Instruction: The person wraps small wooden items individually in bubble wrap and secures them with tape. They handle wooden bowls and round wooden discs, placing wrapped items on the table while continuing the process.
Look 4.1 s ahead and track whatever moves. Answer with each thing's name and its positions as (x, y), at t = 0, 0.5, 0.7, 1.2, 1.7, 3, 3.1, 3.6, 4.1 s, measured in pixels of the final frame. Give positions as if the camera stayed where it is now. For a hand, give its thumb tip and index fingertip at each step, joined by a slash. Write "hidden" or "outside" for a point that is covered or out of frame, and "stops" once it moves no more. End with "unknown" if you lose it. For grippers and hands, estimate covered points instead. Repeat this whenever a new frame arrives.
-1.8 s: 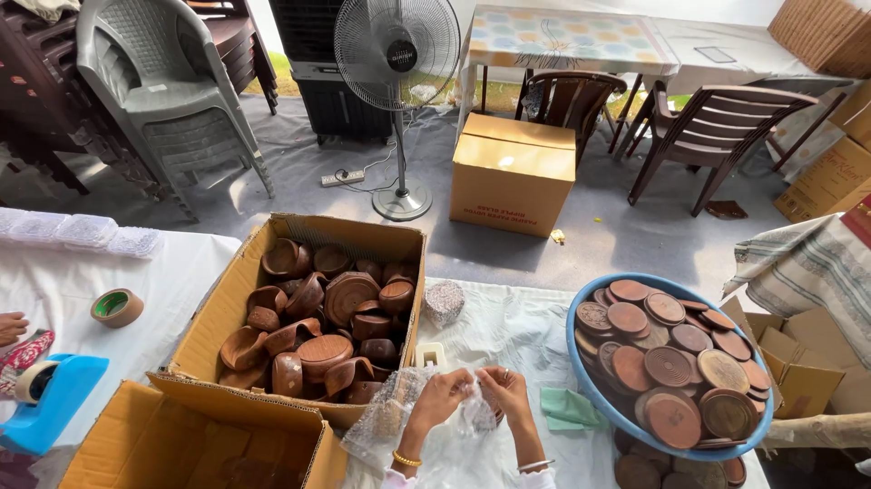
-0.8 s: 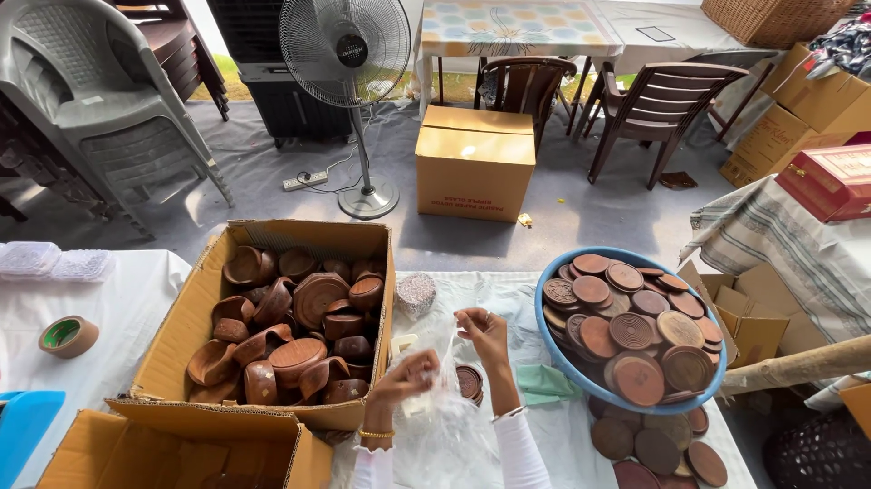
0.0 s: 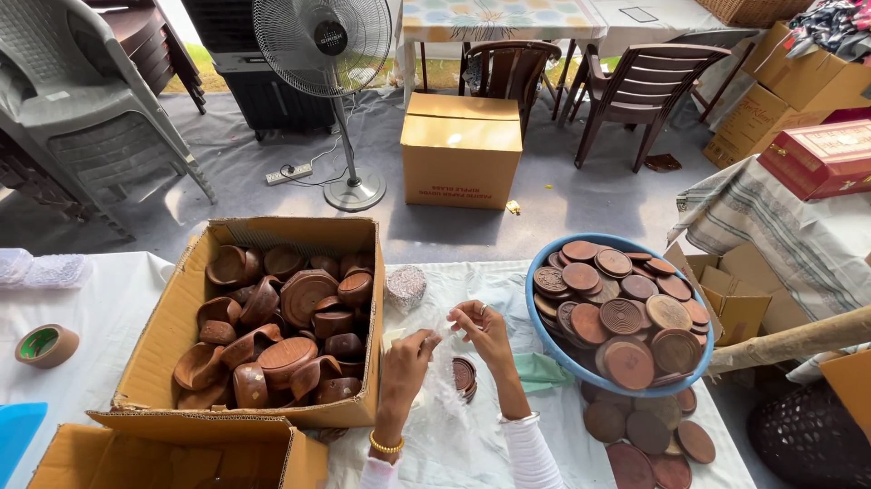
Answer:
clear bubble wrap sheet: (435, 391) (388, 378) (390, 376) (393, 381) (399, 399) (410, 395) (412, 392) (446, 381) (450, 392)
left hand: (440, 338)/(433, 336) (440, 327)/(437, 306) (440, 328)/(437, 318) (445, 334)/(442, 325) (435, 357)/(447, 341) (434, 342)/(429, 341) (434, 343)/(431, 342) (423, 335)/(426, 344) (439, 361)/(440, 357)
right hand: (456, 312)/(453, 313) (455, 322)/(450, 321) (458, 326)/(452, 312) (458, 324)/(454, 325) (451, 326)/(449, 332) (442, 321)/(440, 320) (441, 323)/(438, 322) (438, 324)/(438, 324) (446, 332)/(455, 311)

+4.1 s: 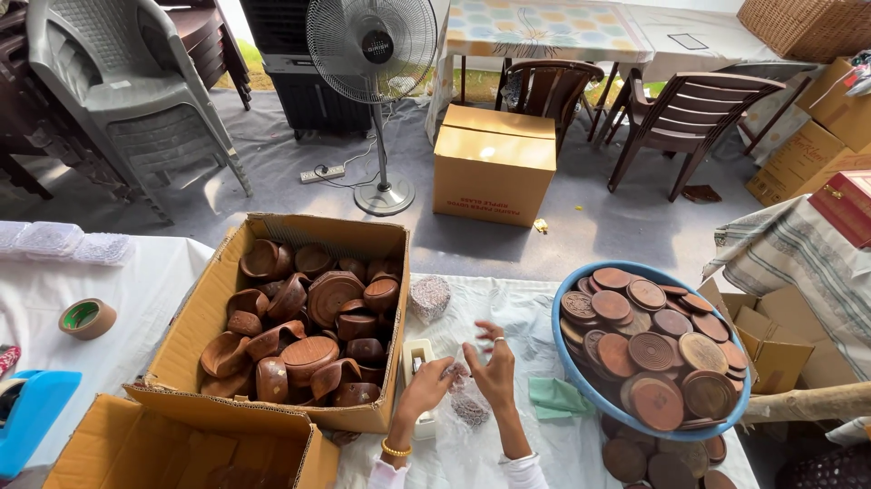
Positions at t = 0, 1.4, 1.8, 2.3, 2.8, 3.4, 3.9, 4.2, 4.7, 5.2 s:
clear bubble wrap sheet: (465, 405) (463, 420) (465, 427) (480, 441) (485, 450) (488, 454) (506, 458) (521, 480) (496, 437) (472, 405)
left hand: (457, 372)/(457, 368) (465, 374)/(471, 362) (473, 383)/(472, 366) (487, 403)/(488, 394) (496, 411)/(494, 398) (486, 398)/(488, 408) (511, 402)/(514, 402) (533, 442)/(534, 443) (500, 396)/(491, 381) (483, 361)/(475, 347)
right hand: (467, 344)/(477, 324) (468, 362)/(468, 344) (466, 365)/(465, 334) (498, 395)/(496, 374) (501, 407)/(504, 398) (502, 411)/(503, 406) (554, 374)/(552, 373) (550, 355)/(546, 355) (646, 392)/(621, 392) outside

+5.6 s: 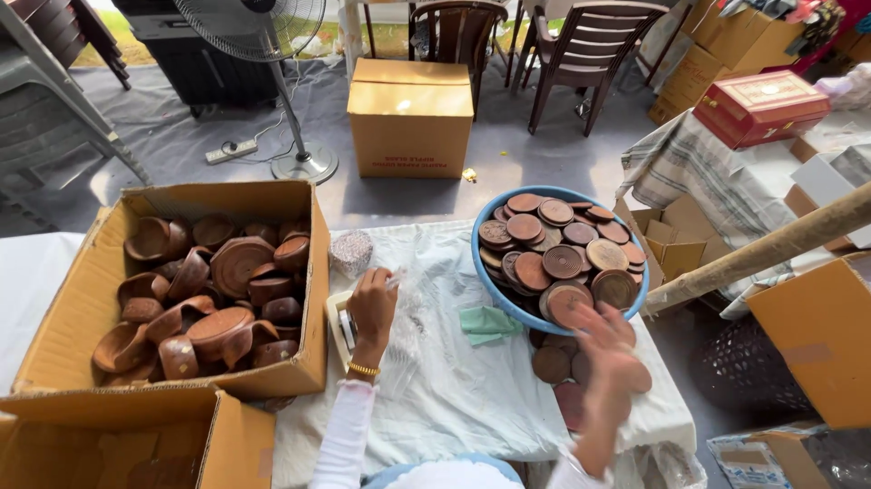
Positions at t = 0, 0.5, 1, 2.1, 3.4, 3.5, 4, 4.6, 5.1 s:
clear bubble wrap sheet: (397, 333) (387, 325) (398, 333) (396, 342) (400, 343) (400, 340) (412, 344) (422, 350) (415, 352)
stack of round wooden discs: (400, 337) (400, 337) (400, 337) (400, 337) (400, 337) (400, 337) (413, 346) (426, 349) (428, 347)
left hand: (390, 283)/(388, 276) (362, 272)/(340, 292) (356, 294)/(349, 309) (387, 292)/(374, 295) (397, 378)/(395, 309) (391, 375)/(388, 307) (408, 369)/(409, 315) (399, 329)/(388, 335) (392, 300)/(389, 312)
right hand: (583, 336)/(588, 312) (415, 306)/(410, 307) (433, 295)/(436, 300) (398, 353)/(392, 331) (414, 371)/(424, 324) (421, 378)/(431, 339) (421, 374)/(413, 309) (427, 366)/(440, 319) (414, 362)/(422, 323)

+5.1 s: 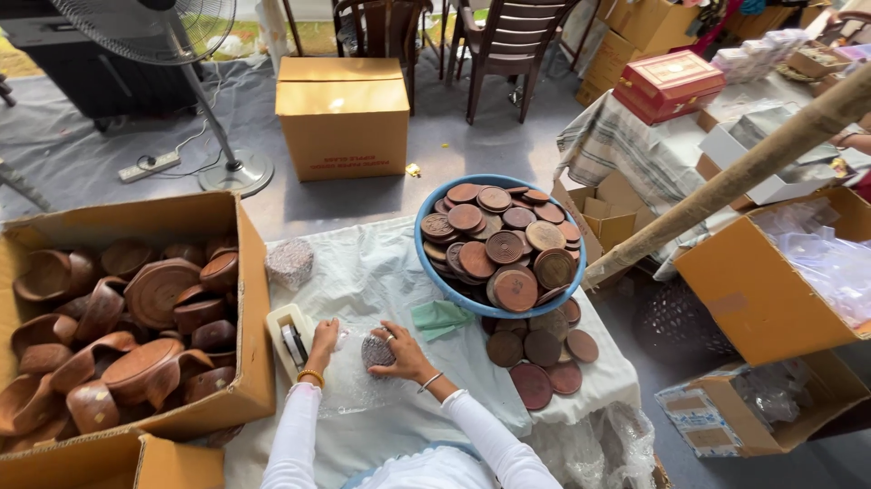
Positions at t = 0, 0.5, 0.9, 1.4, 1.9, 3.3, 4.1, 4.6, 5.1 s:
clear bubble wrap sheet: (370, 359) (367, 356) (361, 353) (370, 341) (374, 352) stops
left hand: (340, 308)/(340, 322) (353, 317)/(336, 335) (335, 303)/(338, 300) (353, 335)/(351, 294) (346, 335)/(325, 314) (336, 338)/(332, 347) (352, 334)/(346, 330) (364, 324)/(363, 332) (332, 326)/(328, 319)
right hand: (369, 370)/(372, 329) (372, 371)/(369, 333) (367, 369)/(364, 329) (355, 296)/(357, 285) (349, 333)/(353, 318) (388, 298)/(406, 289) (383, 350)/(373, 300) (385, 371)/(368, 315) (389, 372)/(372, 318)

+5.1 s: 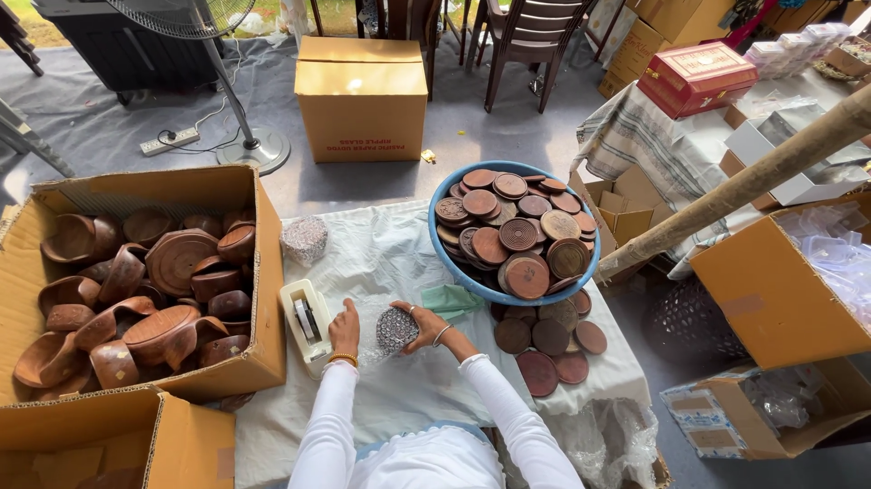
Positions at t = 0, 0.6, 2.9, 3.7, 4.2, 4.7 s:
clear bubble wrap sheet: (392, 331) (399, 330) (370, 322) (362, 350) stops
stack of round wooden discs: (396, 329) (400, 327) (374, 326) (370, 356) (374, 348) (363, 337)
left hand: (347, 308)/(343, 301) (337, 293)/(337, 293) (386, 367)/(357, 320) (367, 325)/(359, 354) (364, 315)/(362, 346) (370, 338)/(349, 329)
right hand: (403, 355)/(388, 302) (404, 356)/(394, 299) (385, 359)/(386, 310) (370, 337)/(396, 322) (369, 316)/(395, 337) (371, 333)/(398, 314)

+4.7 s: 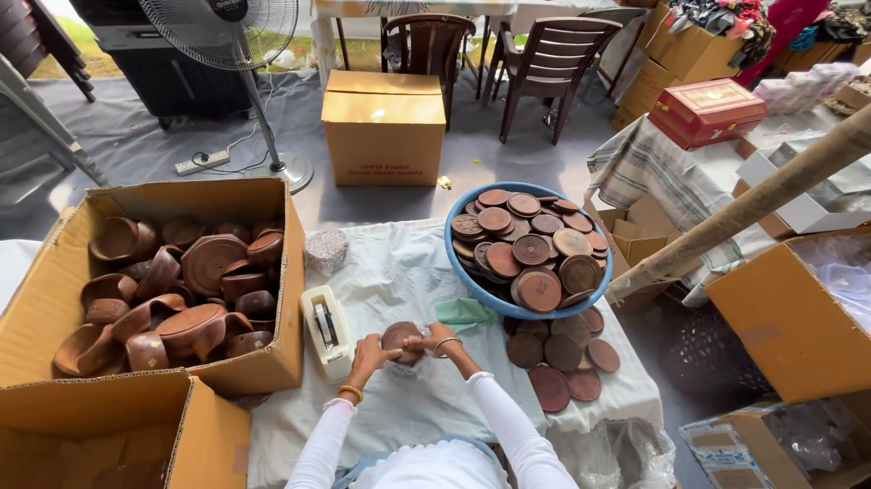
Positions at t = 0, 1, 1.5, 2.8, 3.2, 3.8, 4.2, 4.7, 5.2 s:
clear bubble wrap sheet: (406, 357) (401, 336) (407, 332) (526, 289) (526, 289) (526, 289) (526, 289) (526, 289) hidden
stack of round wooden discs: (403, 342) (398, 323) (406, 319) (499, 279) stops
clear bubble wrap sheet: hidden hidden hidden hidden (569, 386) (694, 441) (701, 433) (730, 409) (539, 267)
left hand: (402, 349)/(381, 339) (389, 314)/(375, 312) (398, 315)/(385, 308) unknown
right hand: (404, 343)/(429, 327) (407, 320)/(415, 316) (405, 317)/(416, 308) unknown

